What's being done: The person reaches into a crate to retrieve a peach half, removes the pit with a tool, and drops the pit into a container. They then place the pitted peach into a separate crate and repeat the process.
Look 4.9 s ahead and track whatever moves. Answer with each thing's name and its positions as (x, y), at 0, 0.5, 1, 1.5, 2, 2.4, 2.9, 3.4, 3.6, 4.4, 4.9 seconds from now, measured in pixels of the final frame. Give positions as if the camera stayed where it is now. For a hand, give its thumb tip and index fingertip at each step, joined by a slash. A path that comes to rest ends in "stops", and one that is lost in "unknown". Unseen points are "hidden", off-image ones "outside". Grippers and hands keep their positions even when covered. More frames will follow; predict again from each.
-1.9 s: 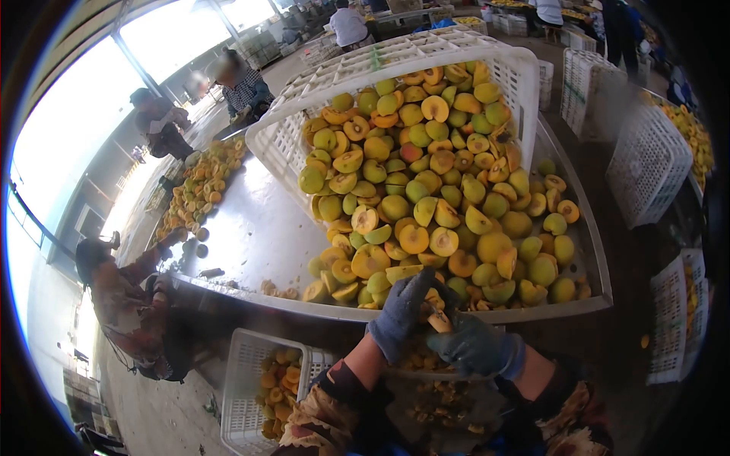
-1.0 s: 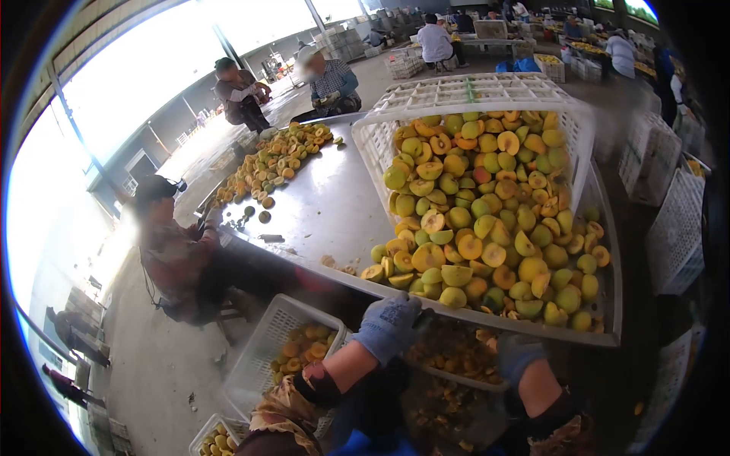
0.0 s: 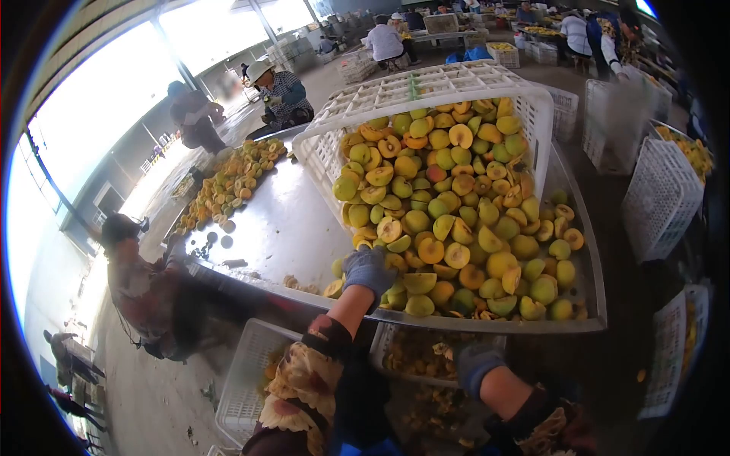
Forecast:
wooden-handled pitting tool: (463, 330) (462, 320) (502, 277) (495, 277) (531, 262) (527, 266) (487, 281) (457, 306) (456, 308) (449, 323) (445, 329)
large yellow peach half: (419, 282) (425, 275) (470, 282) (468, 285) (478, 280) (485, 277) stops
yellow peach half: hidden hidden hidden hidden hidden hidden (452, 290) (440, 296) (446, 304) (440, 313) (437, 316)
left hand: (400, 272)/(384, 252) (425, 294)/(430, 268) (461, 308)/(451, 264) (455, 281)/(461, 275) (459, 262)/(445, 253) (451, 301)/(436, 276) (439, 281)/(461, 280) (435, 290)/(442, 273) (450, 314)/(442, 278) (447, 308)/(441, 280) (436, 279)/(448, 301)
right hand: (464, 365)/(464, 361) (467, 337)/(469, 321) (490, 300)/(480, 292) (481, 291)/(479, 282) (521, 265)/(510, 263) (517, 268)/(502, 266) (473, 294)/(468, 289) (460, 315)/(465, 300) (458, 323)/(466, 302) (452, 339)/(456, 315) (444, 341)/(443, 320)

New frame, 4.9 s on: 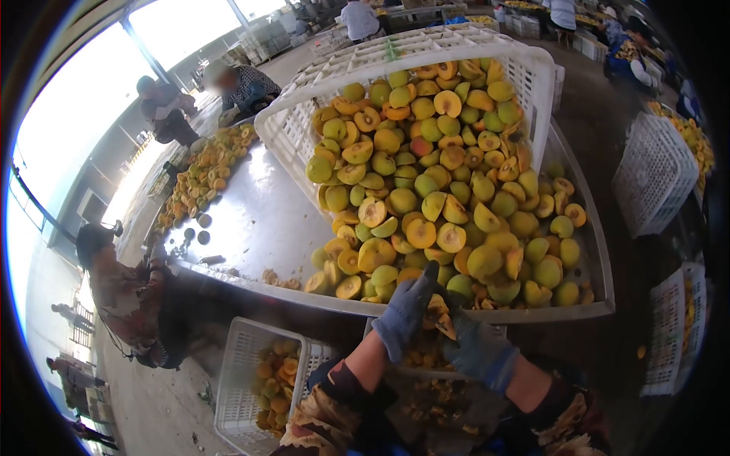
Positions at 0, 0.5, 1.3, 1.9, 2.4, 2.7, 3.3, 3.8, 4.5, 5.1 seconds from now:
wooden-handled pitting tool: (445, 326) (444, 328) (442, 327) (453, 338) (460, 357) (463, 364) (453, 362) (483, 353) (476, 344) (442, 337)
yellow peach half: (435, 311) (434, 310) (437, 302) (403, 302) hidden hidden hidden hidden hidden hidden
yellow peach half: hidden hidden hidden hidden hidden hidden hidden hidden (442, 340) (413, 329)
left hand: (431, 269)/(446, 292) (433, 272)/(440, 290) (440, 293)/(428, 258) (395, 267)/(407, 262) (431, 391)/(424, 356) (323, 369)/(315, 351) (385, 287)/(374, 262) (404, 268)/(409, 247) (413, 329)/(443, 313) (410, 326)/(425, 308)
right hand: (444, 340)/(442, 315) (442, 345)/(437, 324) (434, 350)/(435, 350) (445, 361)/(447, 352) (456, 382)/(460, 357) (467, 382)/(477, 367) (454, 379)/(459, 361) (473, 369)/(475, 357) (452, 351)/(452, 343) (443, 350)/(449, 328)

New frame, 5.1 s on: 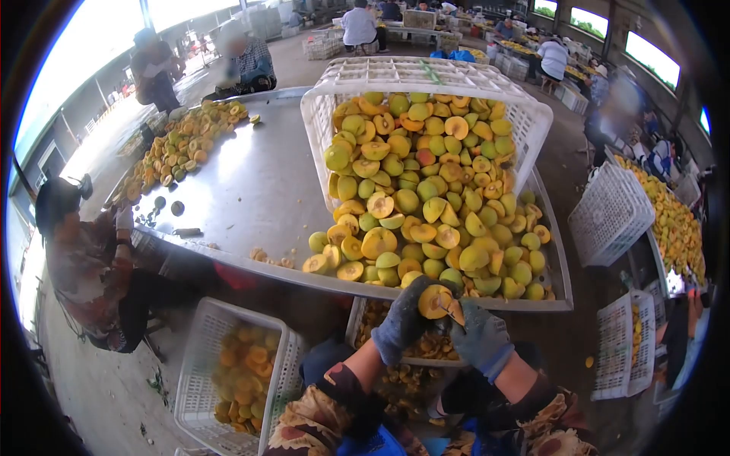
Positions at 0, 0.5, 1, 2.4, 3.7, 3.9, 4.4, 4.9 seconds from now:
wooden-handled pitting tool: (454, 310) (444, 311) (439, 321) (429, 335) (445, 351) (439, 353) (446, 325) (479, 292)
left hand: (435, 297)/(443, 285) (434, 299)/(435, 287) (419, 278)/(440, 296) (422, 283)/(439, 291) (287, 294)/(272, 287) (327, 274)/(311, 258) (359, 240)/(346, 227) (455, 284)/(463, 281)
right hand: (454, 321)/(460, 303) (448, 327)/(451, 303) (432, 342)/(427, 331) (426, 351)/(427, 355) (450, 365)/(456, 353) (445, 371)/(452, 356) (441, 346)/(445, 322) (465, 303)/(461, 304)

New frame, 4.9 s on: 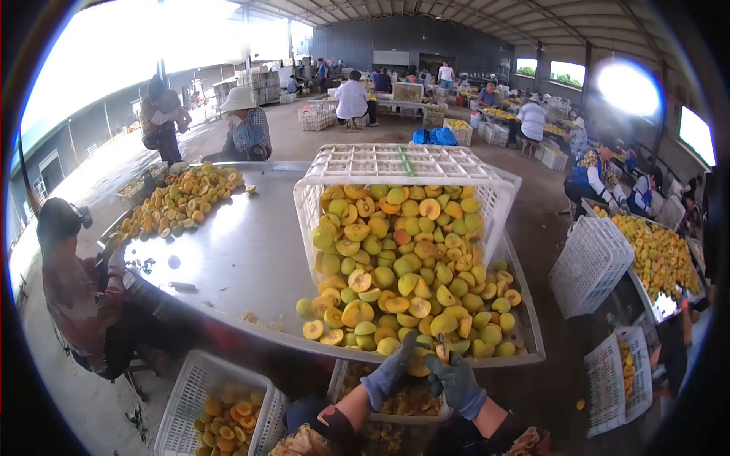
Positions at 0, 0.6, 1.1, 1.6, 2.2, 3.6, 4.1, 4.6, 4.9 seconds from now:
wooden-handled pitting tool: (443, 351) (432, 362) (443, 350) (442, 353) (436, 354) (452, 338) (430, 359) (419, 365) (418, 364)
yellow peach half: (420, 360) (414, 354) (410, 349) (413, 352) (412, 353) (428, 345) (415, 354) (411, 356) (409, 357)
left hand: (420, 344)/(429, 343) (417, 367)/(407, 333) (418, 362)/(412, 332) (410, 351)/(427, 327) (415, 350)/(420, 337) (417, 339)/(430, 335) (411, 344)/(422, 339) (413, 352)/(410, 337) (409, 352)/(407, 336)
right hand: (429, 360)/(427, 362) (432, 367)/(435, 360) (430, 359)/(435, 356) (425, 359)/(428, 353) (429, 363)/(434, 356) (436, 347)/(438, 345) (431, 366)/(438, 356) (420, 376)/(425, 362) (418, 376)/(424, 358)

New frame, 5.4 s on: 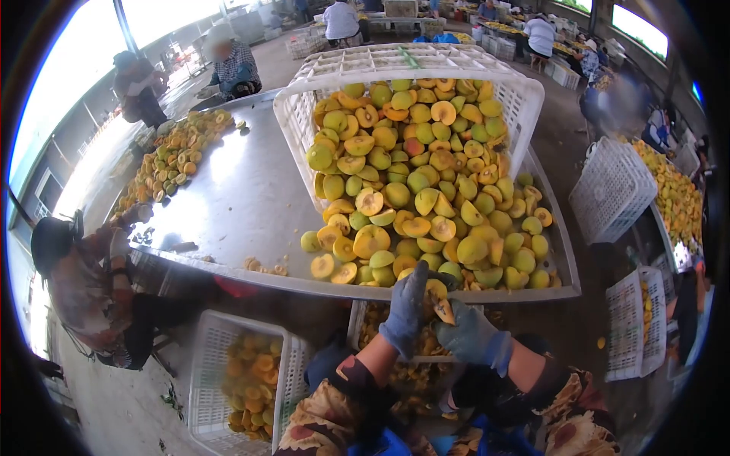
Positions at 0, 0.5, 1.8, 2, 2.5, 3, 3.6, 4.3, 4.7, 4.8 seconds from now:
wooden-handled pitting tool: (444, 311) (441, 317) (437, 322) (439, 334) (443, 338) (445, 341) (448, 353) (466, 285) (452, 295) (451, 296)
yellow peach half: (330, 236) (330, 236) (330, 236) (330, 236) (330, 236) (330, 236) (369, 257) (438, 293) (433, 291) (433, 290)
left hand: (419, 267)/(442, 279) (426, 265)/(443, 282) (428, 268)/(441, 271) (415, 260)/(438, 266) (431, 267)/(441, 270) (283, 307)/(264, 293) (330, 238)/(321, 229) (420, 271)/(443, 284) (441, 310)/(419, 262) (441, 313)/(419, 263)
right hand: (440, 328)/(438, 311) (439, 341)/(437, 340) (433, 342)/(433, 334) (444, 349)/(444, 334) (463, 356)/(464, 348) (454, 356)/(450, 344) (454, 368)/(452, 346) (456, 296)/(454, 287) (457, 307)/(461, 288) (454, 310)/(459, 289)

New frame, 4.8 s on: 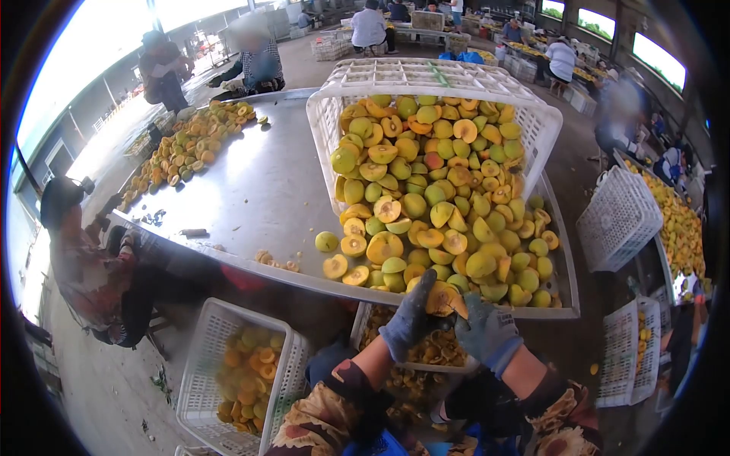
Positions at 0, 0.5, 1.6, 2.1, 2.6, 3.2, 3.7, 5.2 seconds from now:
wooden-handled pitting tool: (459, 306) (449, 316) (439, 329) (436, 334) (444, 345) (443, 360) (442, 367) (454, 322)
yellow peach half: (441, 299) (439, 304) (435, 309) (434, 312) (427, 289) hidden hidden hidden
yellow peach half: (334, 267) (334, 267) (334, 267) (334, 267) (334, 267) (334, 267) hidden (438, 312)
left hand: (447, 322)/(431, 272) (423, 281)/(443, 288) (433, 288)/(435, 289) (431, 285)/(440, 292) (406, 263)/(432, 263) (277, 303)/(259, 300) (346, 269)/(339, 254) (432, 298)/(447, 297)
right hand: (461, 319)/(467, 299) (446, 331)/(451, 308) (435, 350)/(433, 349) (432, 348)/(437, 352) (440, 364)/(439, 355) (450, 371)/(449, 362) (452, 383)/(451, 365) (451, 337)/(455, 315)

